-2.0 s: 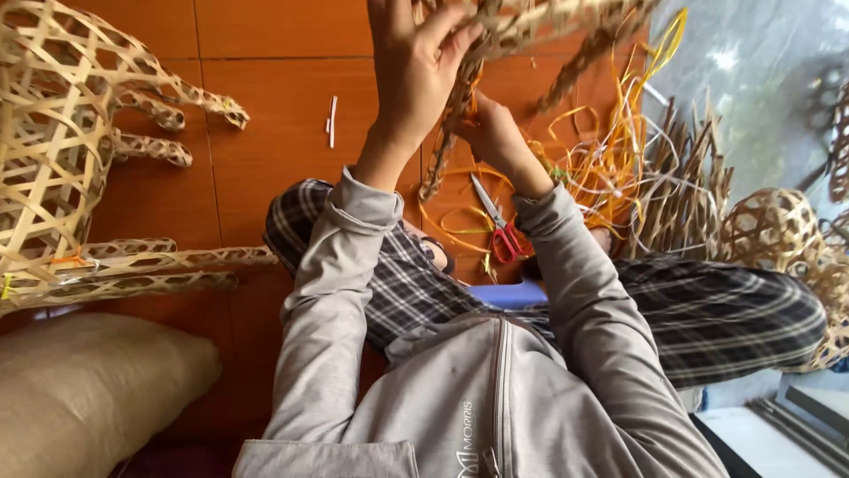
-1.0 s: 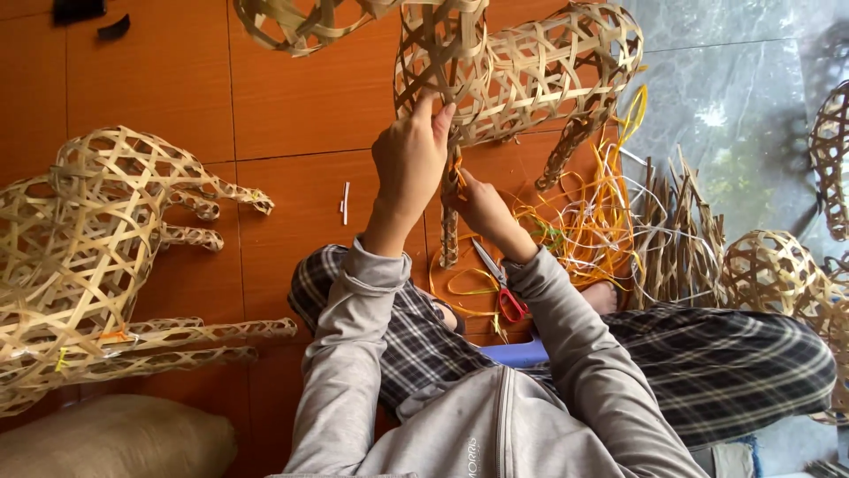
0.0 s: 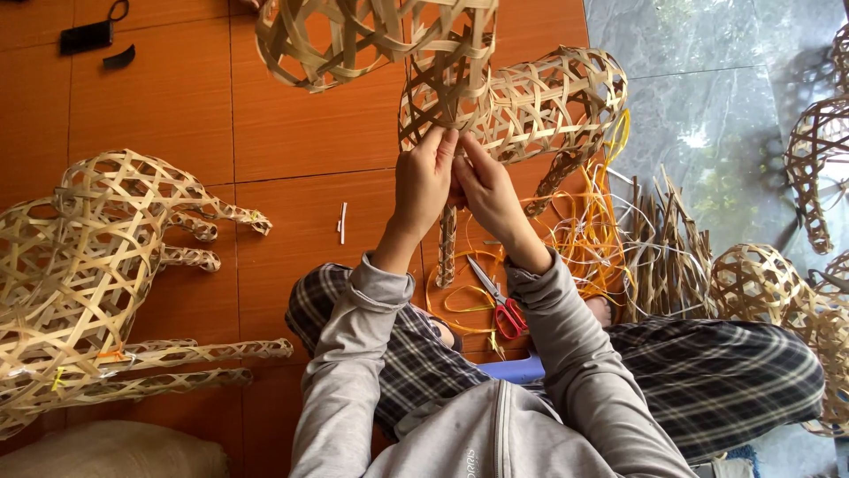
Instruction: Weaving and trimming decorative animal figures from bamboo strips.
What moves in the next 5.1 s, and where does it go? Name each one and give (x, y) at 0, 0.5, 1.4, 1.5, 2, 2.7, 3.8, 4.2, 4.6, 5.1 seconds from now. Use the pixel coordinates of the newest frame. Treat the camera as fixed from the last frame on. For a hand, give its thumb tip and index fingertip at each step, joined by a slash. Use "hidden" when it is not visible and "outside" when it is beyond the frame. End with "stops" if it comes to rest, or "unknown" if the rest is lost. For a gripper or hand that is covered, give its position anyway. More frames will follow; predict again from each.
woven bamboo animal figure: (491, 104) (502, 112) (519, 122) (519, 120) (524, 118) (523, 119) (518, 116) (516, 113) (513, 117) (526, 118)
orange tying strip: hidden hidden hidden hidden hidden hidden hidden hidden (487, 159) (466, 171)
left hand: (457, 129)/(457, 130) (459, 130)/(467, 125) (480, 144)/(489, 142) (481, 144)/(490, 143) (477, 153)/(485, 143) (449, 130)/(447, 120) (458, 149)/(458, 139) (458, 176)/(454, 168) (479, 166)/(474, 157) (478, 171)/(470, 166)
right hand: (457, 160)/(452, 134) (465, 157)/(462, 128) (509, 147)/(515, 152) (508, 147)/(515, 157) (488, 142)/(494, 124) (484, 149)/(475, 155) (486, 156)/(479, 146) (496, 157)/(492, 135) (490, 172)/(490, 182) (504, 161)/(505, 147)

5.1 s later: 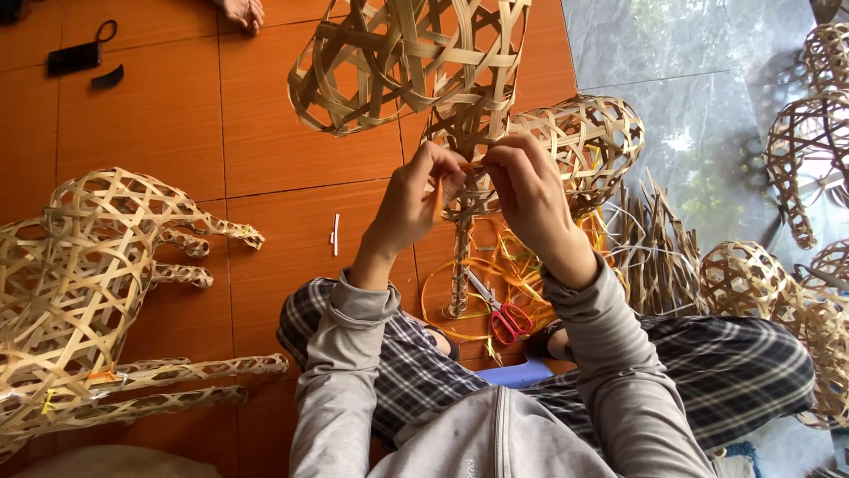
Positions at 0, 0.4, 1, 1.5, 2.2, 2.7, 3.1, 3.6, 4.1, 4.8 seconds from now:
woven bamboo animal figure: (507, 122) (510, 125) (514, 124) (524, 121) (531, 128) (529, 128) (526, 129) (524, 131) (525, 134) (523, 127)
orange tying strip: (451, 177) (454, 182) (466, 177) (438, 201) (453, 207) (489, 186) (477, 184) (477, 160) (475, 182) (473, 161)
left hand: (462, 176)/(455, 171) (469, 183)/(457, 177) (470, 183)/(463, 177) (467, 178)/(451, 185) (480, 185)/(474, 173) (480, 183)/(479, 169) (476, 182)/(479, 171) (473, 172)/(474, 138) (461, 167)/(459, 152) (463, 160)/(454, 162)
right hand: (487, 165)/(487, 152) (477, 185)/(479, 172) (484, 187)/(476, 169) (508, 160)/(516, 165) (480, 185)/(495, 173) (487, 198)/(493, 191) (502, 188)/(489, 161) (487, 185)/(481, 165) (480, 183)/(473, 172) (477, 174)/(484, 174)

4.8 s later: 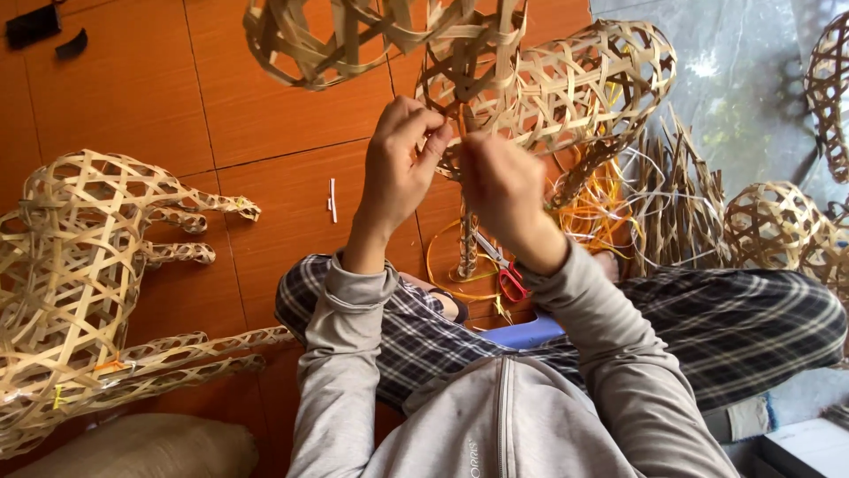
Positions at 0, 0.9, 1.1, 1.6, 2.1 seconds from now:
woven bamboo animal figure: (515, 82) (466, 83) (458, 79) (454, 88) (463, 89)
orange tying strip: (460, 126) (390, 176) (388, 175) (384, 181) (393, 185)
red-handled scissors: (503, 267) (498, 262) (503, 255) (558, 297) (475, 193)
left hand: (449, 127)/(440, 129) (390, 109)/(389, 114) (384, 107)/(385, 115) (384, 109)/(389, 119) (397, 116)/(400, 128)
right hand: (467, 141)/(473, 141) (506, 274)/(513, 269) (512, 265)/(517, 259) (560, 299)/(534, 273) (504, 226)/(479, 211)

